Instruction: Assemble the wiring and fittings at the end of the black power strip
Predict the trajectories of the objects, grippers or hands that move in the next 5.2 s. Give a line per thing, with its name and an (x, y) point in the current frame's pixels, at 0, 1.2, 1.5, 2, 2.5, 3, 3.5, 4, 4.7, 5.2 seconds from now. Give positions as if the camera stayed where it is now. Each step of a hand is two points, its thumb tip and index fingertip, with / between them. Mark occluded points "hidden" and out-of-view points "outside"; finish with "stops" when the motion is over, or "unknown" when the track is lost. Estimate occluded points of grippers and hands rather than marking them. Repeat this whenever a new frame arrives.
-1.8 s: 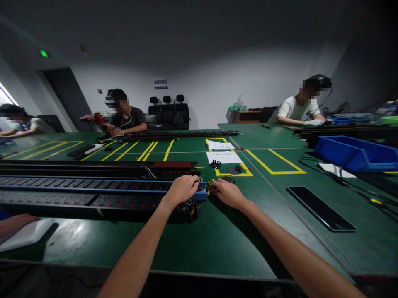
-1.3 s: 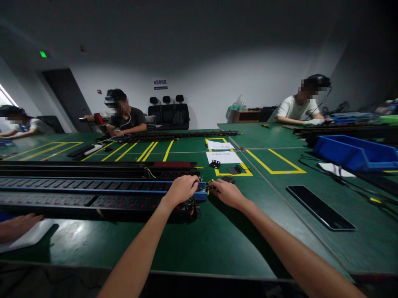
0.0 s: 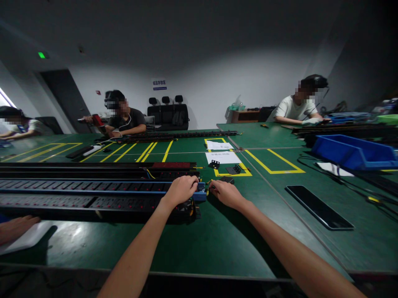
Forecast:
right hand: (213, 190)/(211, 189) (213, 190)/(211, 189) (213, 189)/(211, 189) (213, 188)/(212, 188) (214, 182)/(211, 181) (214, 184)/(211, 183) (212, 191)/(212, 190) (211, 195)/(211, 192) (212, 187)/(212, 189) (217, 182)/(217, 183)

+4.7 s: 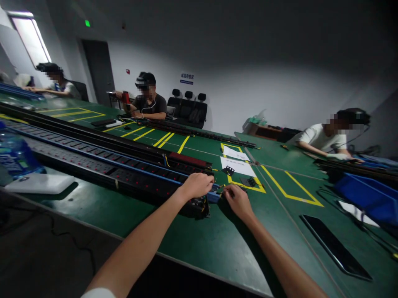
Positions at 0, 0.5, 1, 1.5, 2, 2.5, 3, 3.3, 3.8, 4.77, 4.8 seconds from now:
yellow-green ground wire: (222, 188) (225, 185) (228, 183) (228, 183) (228, 183) (228, 183) (228, 183) (223, 181) (224, 180) (227, 179) (228, 179)
flat black plastic end cover: (246, 182) (246, 182) (237, 188) (238, 188) (238, 188) (239, 187) (244, 187) (248, 187) stops
left hand: (211, 184)/(212, 184) (212, 182)/(213, 183) (213, 181)/(213, 182) (213, 181)/(213, 182) (213, 181)/(214, 182) (213, 181)/(214, 182) (215, 180)/(216, 180) (221, 176)/(225, 171) (224, 178)/(224, 178) (220, 178)/(221, 178) (220, 178)/(221, 179)
right hand: (226, 190)/(224, 192) (232, 187)/(231, 187) (249, 183)/(247, 182) (251, 181)/(248, 180) (255, 187)/(255, 186) (251, 185)/(252, 183) (237, 186)/(233, 178) (230, 193)/(222, 178) (226, 197)/(219, 181) (234, 183)/(233, 187) (235, 182)/(234, 186)

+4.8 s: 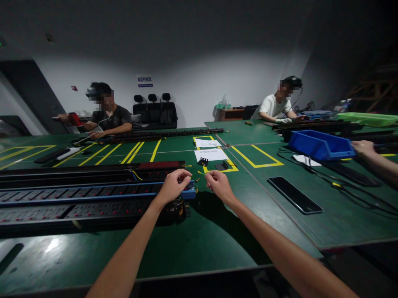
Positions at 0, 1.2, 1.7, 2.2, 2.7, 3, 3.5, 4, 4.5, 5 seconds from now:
yellow-green ground wire: (200, 175) (196, 183) (196, 184) (194, 183) (198, 179) stops
left hand: (190, 178)/(192, 177) (195, 187)/(194, 184) (195, 187)/(192, 188) (194, 186)/(191, 186) (189, 181)/(190, 180) stops
right hand: (205, 176)/(206, 179) (200, 179)/(198, 181) (199, 179)/(196, 181) (201, 178)/(196, 180) (205, 173)/(203, 176) (204, 174)/(202, 177) (203, 180)/(200, 175) (202, 181)/(199, 176) (200, 178)/(199, 175) (201, 176)/(202, 179)

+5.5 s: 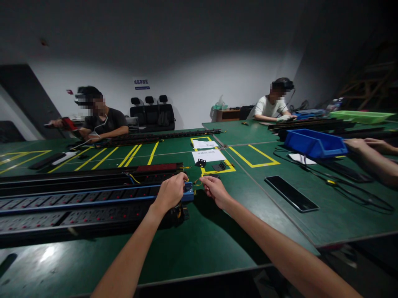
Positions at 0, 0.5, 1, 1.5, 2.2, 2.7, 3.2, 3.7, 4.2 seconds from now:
left hand: (183, 181)/(187, 181) (182, 183)/(188, 184) (183, 183)/(186, 186) (193, 187)/(188, 186) (194, 187)/(193, 189) (194, 190)/(193, 191) (193, 186)/(192, 188) (190, 184)/(187, 189) (189, 183)/(187, 189)
right hand: (199, 178)/(202, 183) (199, 178)/(203, 182) (202, 176)/(204, 180) (198, 179)/(201, 183) (199, 177)/(197, 181) (198, 180)/(199, 187) (197, 179)/(195, 174) (195, 183)/(197, 186) (196, 184)/(192, 183)

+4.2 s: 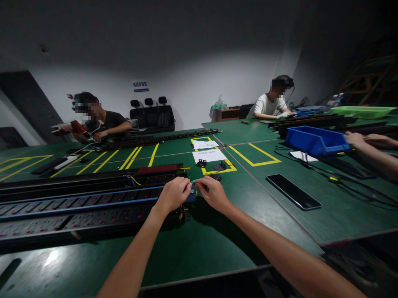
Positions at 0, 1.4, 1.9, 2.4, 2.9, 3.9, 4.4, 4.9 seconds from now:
yellow-green ground wire: (193, 184) (195, 187) (198, 190) stops
right hand: (197, 185)/(193, 184) (197, 187)/(194, 191) (197, 188)/(194, 189) (197, 187)/(197, 189) (196, 187)/(197, 190) stops

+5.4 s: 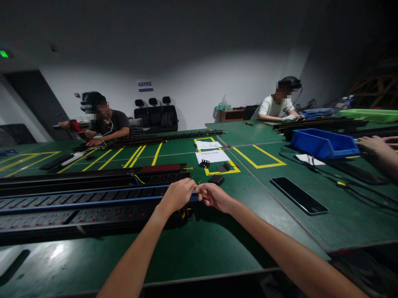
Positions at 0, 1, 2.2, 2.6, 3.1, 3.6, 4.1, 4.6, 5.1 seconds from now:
yellow-green ground wire: (200, 191) (200, 191) (199, 191) (200, 191) (200, 190) (200, 191) (200, 191) (201, 180) (201, 181)
left hand: (194, 186)/(194, 191) (194, 186)/(193, 191) (194, 186)/(193, 191) (195, 186)/(194, 191) (195, 187)/(194, 191) (195, 186)/(193, 191) (195, 186)/(194, 191) (189, 180)/(192, 183) (190, 181)/(192, 180)
right hand: (199, 188)/(198, 192) (200, 188)/(197, 191) (200, 188)/(199, 192) (200, 188)/(199, 192) (199, 188)/(198, 192) (200, 188)/(198, 192) (199, 187)/(198, 192) (204, 177)/(201, 176) (206, 177)/(209, 170)

